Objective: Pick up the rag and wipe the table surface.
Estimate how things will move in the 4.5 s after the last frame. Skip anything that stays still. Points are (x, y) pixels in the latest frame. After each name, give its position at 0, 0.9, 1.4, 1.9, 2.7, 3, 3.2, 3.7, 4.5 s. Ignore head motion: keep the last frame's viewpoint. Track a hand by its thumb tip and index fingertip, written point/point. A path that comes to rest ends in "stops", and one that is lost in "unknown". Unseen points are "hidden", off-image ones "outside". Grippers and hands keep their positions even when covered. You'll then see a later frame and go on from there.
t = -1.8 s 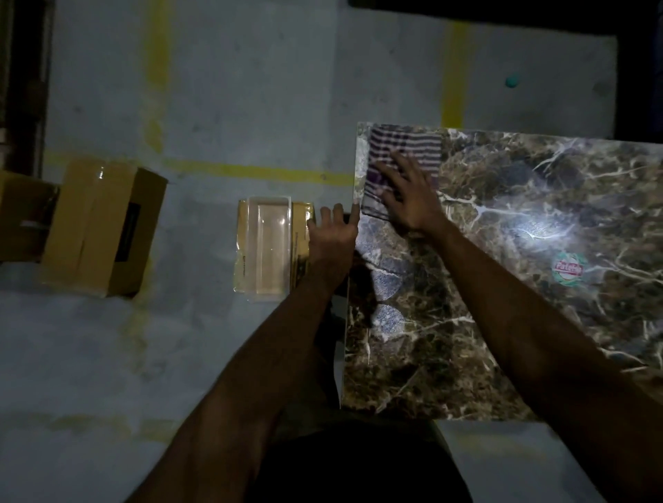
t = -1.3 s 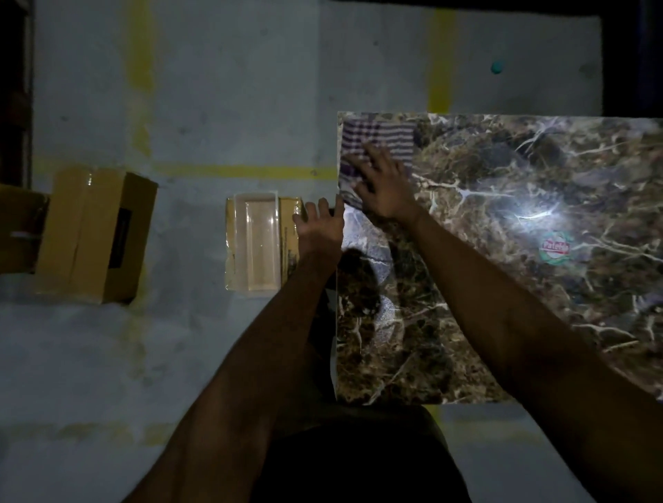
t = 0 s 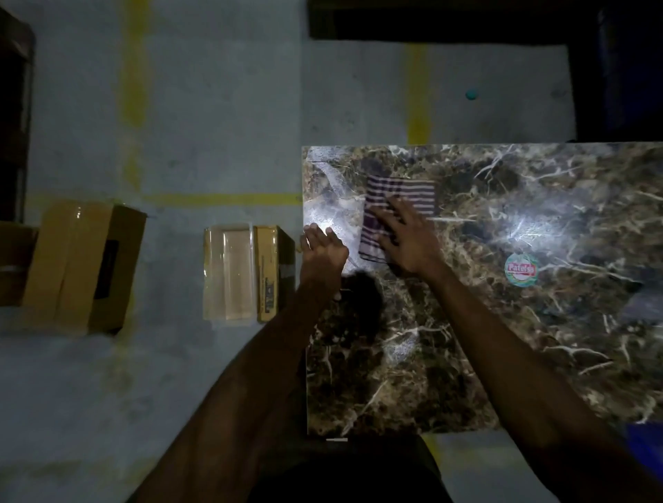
purple and white checked rag: (397, 219) (415, 170) (430, 247) (409, 303) (419, 291) (389, 293) (407, 334) (403, 339) (408, 342)
left hand: (326, 276)/(316, 253) (324, 249)/(317, 226) (332, 278)/(321, 231) (344, 304)/(345, 269) (347, 326)/(345, 289) (342, 325)/(346, 286) (341, 325)/(346, 285) (343, 319)/(348, 285) (350, 367)/(355, 331)
right hand: (378, 234)/(373, 208) (390, 179)/(404, 153) (410, 263)/(415, 232) (390, 323)/(384, 294) (399, 308)/(402, 273) (372, 318)/(365, 288) (391, 356)/(382, 326) (386, 358)/(377, 328) (389, 364)/(379, 326)

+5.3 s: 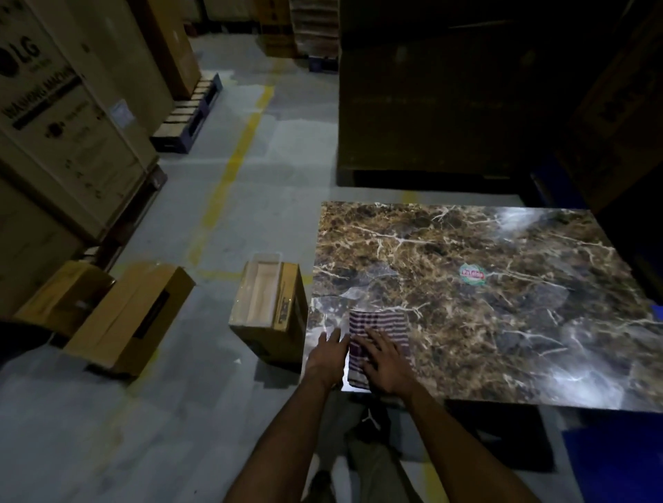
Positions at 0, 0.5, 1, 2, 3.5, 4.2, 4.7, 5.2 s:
purple and white checked rag: (379, 348) (403, 367) (430, 369) (459, 375) (448, 334) (466, 351) (436, 334) (442, 316)
right hand: (363, 365)/(357, 338) (383, 377)/(382, 352) (408, 378)/(410, 355) (440, 395)/(433, 369) (435, 347)/(427, 322) (462, 374)/(443, 353) (424, 347)/(415, 324) (426, 322)/(427, 304)

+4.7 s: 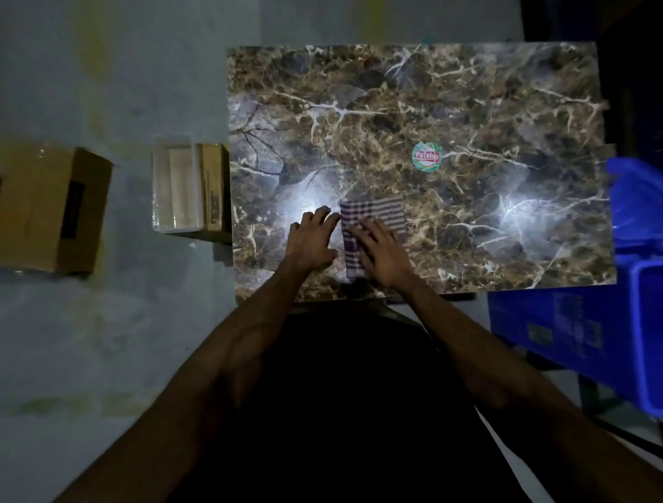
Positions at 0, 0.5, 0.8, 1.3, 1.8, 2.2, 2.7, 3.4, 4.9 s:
purple and white checked rag: (374, 238) (383, 216) (411, 235) (398, 225) (371, 204) (412, 179) (389, 197) (396, 186) (387, 114)
left hand: (335, 257)/(335, 219) (327, 256)/(333, 220) (326, 259)/(334, 220) (334, 256)/(337, 216) (337, 252)/(330, 188) (333, 217)/(329, 157) (331, 201)/(317, 143) (328, 202)/(317, 144) (318, 175)/(314, 102)
right hand: (361, 252)/(353, 227) (365, 225)/(368, 201) (395, 247)/(391, 221) (386, 245)/(376, 223) (359, 224)/(348, 198) (393, 188)/(396, 165) (376, 212)/(367, 188) (379, 200)/(381, 173) (365, 124)/(368, 102)

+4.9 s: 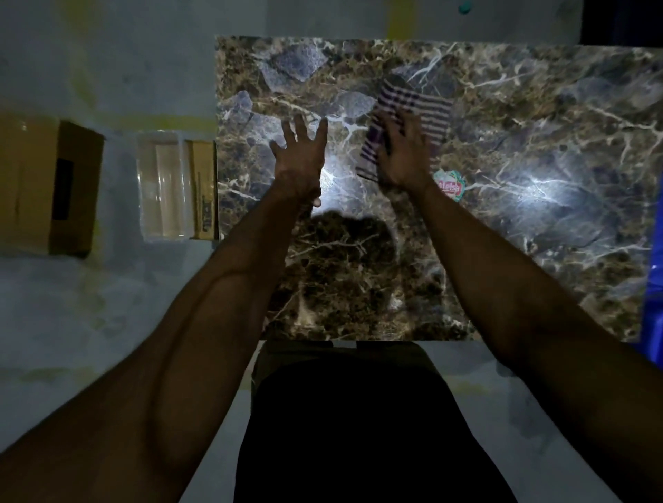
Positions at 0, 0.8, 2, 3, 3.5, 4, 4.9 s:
purple and white checked rag: (405, 136) (360, 148) (376, 92) (413, 77) (385, 116) (409, 89) (419, 247)
left hand: (318, 206)/(319, 118) (314, 183)/(319, 107) (304, 134)/(319, 79) (311, 131)/(329, 64) (313, 127)/(330, 63) (318, 128)/(339, 92) (366, 272)/(372, 228)
right hand: (378, 147)/(384, 117) (342, 166)/(336, 135) (355, 110)/(355, 81) (391, 94)/(399, 66) (367, 136)/(364, 105) (384, 101)/(390, 75) (401, 267)/(394, 241)

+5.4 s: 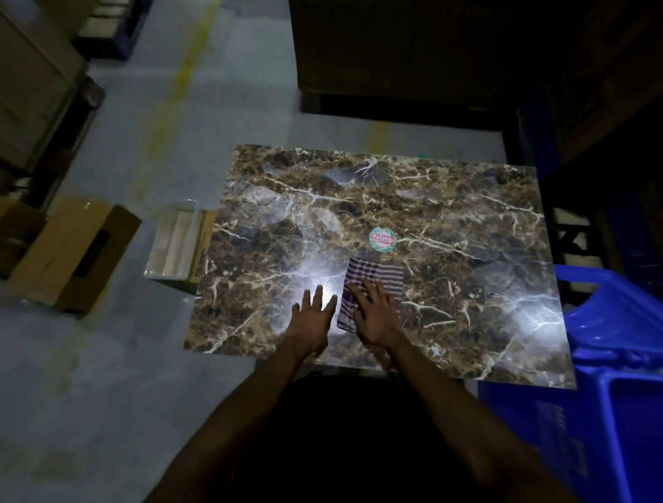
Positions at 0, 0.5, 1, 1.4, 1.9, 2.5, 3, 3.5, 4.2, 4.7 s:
purple and white checked rag: (371, 297) (386, 318) (389, 335) (400, 348) (414, 346) (444, 337) (460, 344) (437, 341) (431, 315) (404, 295)
left hand: (319, 336)/(330, 296) (313, 349)/(330, 317) (315, 347)/(329, 317) (317, 345)/(330, 317) (321, 358)/(333, 324) (348, 358)/(340, 329) (370, 354)/(362, 328) (364, 324)/(354, 288) (363, 318)/(364, 270) (360, 309)/(367, 268)
right hand: (354, 313)/(350, 288) (366, 331)/(366, 307) (367, 346)/(372, 321) (382, 356)/(381, 334) (399, 350)/(406, 326) (431, 347)/(427, 323) (447, 358)/(438, 333) (422, 353)/(421, 325) (416, 329)/(416, 299) (396, 317)/(390, 287)

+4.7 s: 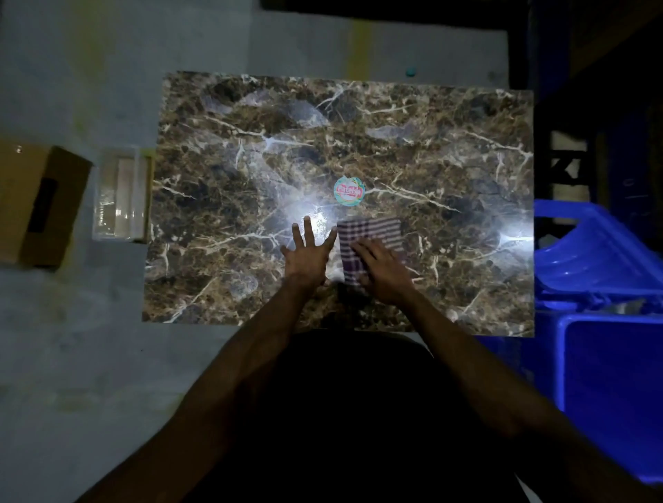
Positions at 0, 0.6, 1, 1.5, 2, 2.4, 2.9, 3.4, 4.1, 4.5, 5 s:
purple and white checked rag: (371, 254) (379, 251) (405, 214) (436, 225) (417, 259) (398, 231) (440, 253) (455, 285) (443, 295) (473, 312) (477, 314)
left hand: (325, 270)/(331, 226) (327, 269)/(333, 225) (322, 257)/(333, 225) (327, 255)/(333, 224) (328, 258)/(330, 227) (328, 258)/(333, 226) (339, 275)/(339, 240) (361, 320)/(361, 274) (354, 329)/(363, 309) (363, 326)/(366, 313) (389, 321)/(385, 292)
right hand: (362, 278)/(356, 246) (366, 273)/(360, 244) (384, 229)/(389, 201) (414, 235)/(417, 211) (401, 280)/(394, 253) (378, 244)/(377, 218) (420, 268)/(418, 243) (439, 299)/(437, 273) (422, 306)/(420, 279) (458, 320)/(454, 295) (467, 326)/(455, 308)

